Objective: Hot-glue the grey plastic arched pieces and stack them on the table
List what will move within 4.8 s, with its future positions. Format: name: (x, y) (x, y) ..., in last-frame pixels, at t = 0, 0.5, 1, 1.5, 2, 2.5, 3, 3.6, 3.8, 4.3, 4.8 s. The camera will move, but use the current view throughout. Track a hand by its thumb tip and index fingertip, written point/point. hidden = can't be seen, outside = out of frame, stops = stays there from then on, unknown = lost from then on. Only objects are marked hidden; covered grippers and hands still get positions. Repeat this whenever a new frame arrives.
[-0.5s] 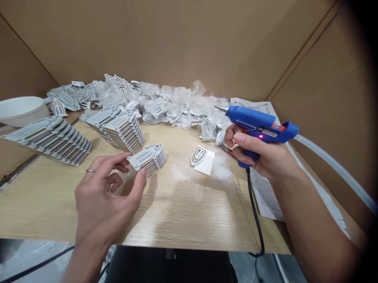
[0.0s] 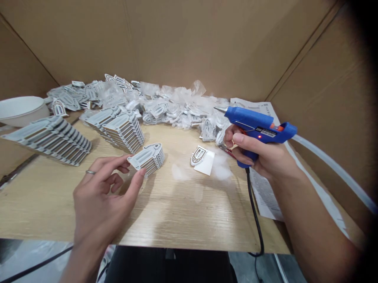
blue hot glue gun: (256, 129) (252, 129) (225, 146) (229, 141) (253, 125) (250, 125) (240, 127) (246, 126) (254, 133) (251, 148) (248, 149)
grey plastic arched piece: (198, 156) (198, 156) (200, 152) (196, 146) (205, 136) (208, 143) (211, 146) (208, 141) (195, 135) stops
left hand: (140, 169)/(134, 159) (146, 184)/(134, 170) (196, 157)/(192, 155) (195, 152)/(191, 152) (209, 140)/(199, 139) (211, 148)/(206, 139) (218, 150)/(209, 141) (222, 140)/(212, 140) (213, 134)/(200, 133) (214, 138)/(197, 133) (216, 140)/(200, 134)
right hand: (229, 136)/(233, 139) (224, 135)/(233, 141) (221, 163)/(225, 153) (222, 160)/(227, 153) (217, 143)/(229, 142) (219, 147)/(232, 134) (211, 147)/(225, 137) (215, 139)/(225, 137) (226, 140)/(220, 136) (232, 164)/(225, 160) (228, 163)/(227, 163)

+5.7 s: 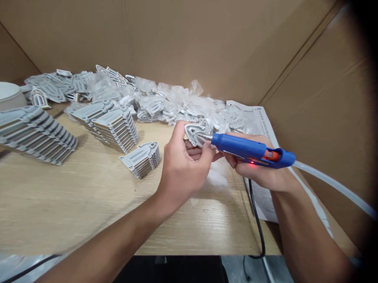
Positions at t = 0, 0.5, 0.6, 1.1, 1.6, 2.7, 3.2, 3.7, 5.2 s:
blue hot glue gun: (250, 152) (250, 152) (250, 152) (250, 152) (249, 152) (288, 127) (271, 140) (258, 149) (260, 150)
grey plastic arched piece: (197, 134) (196, 134) (196, 134) (197, 134) (197, 135) (203, 135) (203, 127) (204, 134) (206, 136)
left hand: (217, 142)/(202, 133) (214, 143)/(200, 135) (214, 143)/(201, 136) (215, 144)/(202, 135) (213, 146)/(201, 137) (219, 139)/(210, 138) (211, 130)/(203, 143) (206, 138)/(208, 141) (217, 137)/(216, 144)
right hand: (227, 166)/(239, 166) (232, 168)/(238, 165) (232, 169)/(238, 166) (232, 170)/(238, 167) (233, 169)/(236, 166) (254, 160)/(269, 151) (245, 166)/(250, 156) (241, 169)/(238, 161) (240, 171)/(242, 167)

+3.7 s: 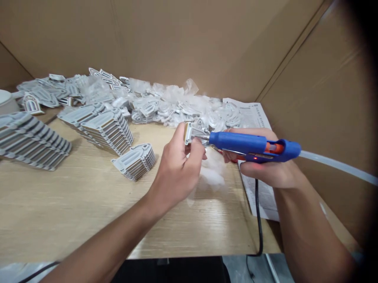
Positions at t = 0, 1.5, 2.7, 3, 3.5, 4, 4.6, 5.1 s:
blue hot glue gun: (251, 147) (253, 148) (250, 145) (262, 143) (255, 126) (255, 125) (251, 128) (248, 129)
grey plastic arched piece: (197, 134) (198, 136) (199, 137) (202, 139) (202, 134) (207, 138) (114, 156) (131, 154)
left hand: (199, 138)/(201, 141) (208, 137)/(208, 144) (204, 141)/(203, 142) (203, 140)/(203, 143) (205, 132)/(206, 133) (211, 149)/(205, 127) (120, 164)/(106, 153) (134, 161)/(124, 152)
right hand: (234, 168)/(232, 160) (233, 171)/(235, 166) (240, 176)/(236, 165) (249, 181)/(250, 167) (221, 133)/(235, 136) (225, 132)/(240, 133) (223, 135)/(225, 136) (220, 135)/(222, 136)

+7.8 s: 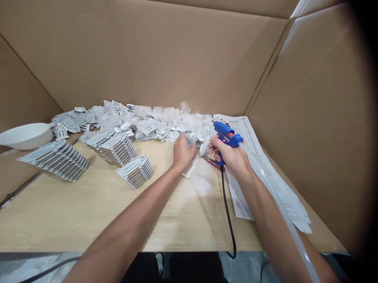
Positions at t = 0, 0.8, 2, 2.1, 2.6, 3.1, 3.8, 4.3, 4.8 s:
blue hot glue gun: (225, 136) (234, 135) (254, 129) (271, 120) (291, 112) (273, 119) (253, 174) (249, 176) (249, 176)
small clear bag of arched pieces: hidden hidden hidden (209, 144) (210, 139) (210, 134) hidden hidden hidden
clear plastic bag: hidden hidden hidden hidden hidden hidden (227, 146) (231, 146) (213, 134)
left hand: (196, 144)/(190, 139) (180, 137)/(184, 147) (209, 254)/(211, 262) (207, 167)/(203, 171) unknown
right hand: (207, 138)/(213, 143) (236, 131)/(226, 143) (249, 130)/(245, 138) (255, 127)/(251, 135) (264, 119)/(257, 130) (238, 129)/(248, 136) (243, 160)/(246, 156) (229, 141)/(234, 138) (222, 124)/(221, 130)

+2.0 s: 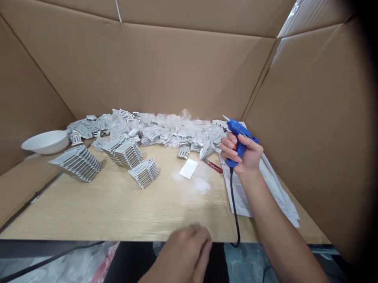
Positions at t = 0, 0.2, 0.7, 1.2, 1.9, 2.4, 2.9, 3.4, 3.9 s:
blue hot glue gun: (239, 138) (257, 128) (280, 118) (265, 123) (248, 174) (240, 175) stops
small clear bag of arched pieces: hidden (207, 148) (208, 144) (209, 140) hidden hidden hidden hidden hidden
clear plastic bag: hidden hidden hidden hidden (225, 150) (229, 150) (211, 139) (196, 154) (205, 143)
left hand: (208, 245)/(210, 251) (206, 168)/(202, 172) unknown
right hand: (239, 137)/(237, 143) (245, 134)/(242, 140) (252, 127)/(248, 136) (232, 135)/(242, 142) (240, 162)/(242, 159) (226, 146)/(231, 143) (219, 131)/(218, 136) (193, 158)/(189, 158) (210, 139)/(215, 139)

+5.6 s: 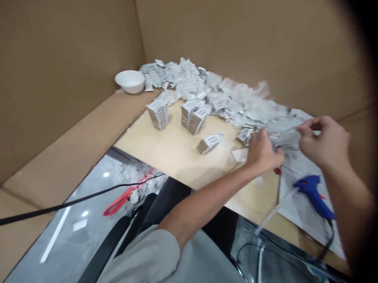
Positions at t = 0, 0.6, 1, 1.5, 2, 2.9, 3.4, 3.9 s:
clear plastic bag: (285, 132) (225, 187) (153, 171) hidden hidden hidden hidden hidden
clear plastic bag: hidden hidden (278, 129) (279, 127) (242, 168) (272, 172) hidden hidden
bunch of grey arched pieces: hidden hidden (276, 130) (278, 127) (245, 168) (244, 162) (271, 140) (270, 149)
left hand: (281, 149)/(267, 131) (214, 193)/(221, 201) (157, 168)/(153, 170) (200, 171)/(199, 180) (260, 177)/(250, 174) (248, 148)/(253, 157) (288, 135)/(285, 141) (223, 184)/(230, 200)
right hand: (297, 129)/(303, 130) (251, 200)/(252, 197) (278, 134)/(284, 131) (291, 113)/(287, 120) (251, 172)/(258, 169) (300, 170)/(304, 188) (170, 215)/(168, 210) (200, 188)/(200, 173)

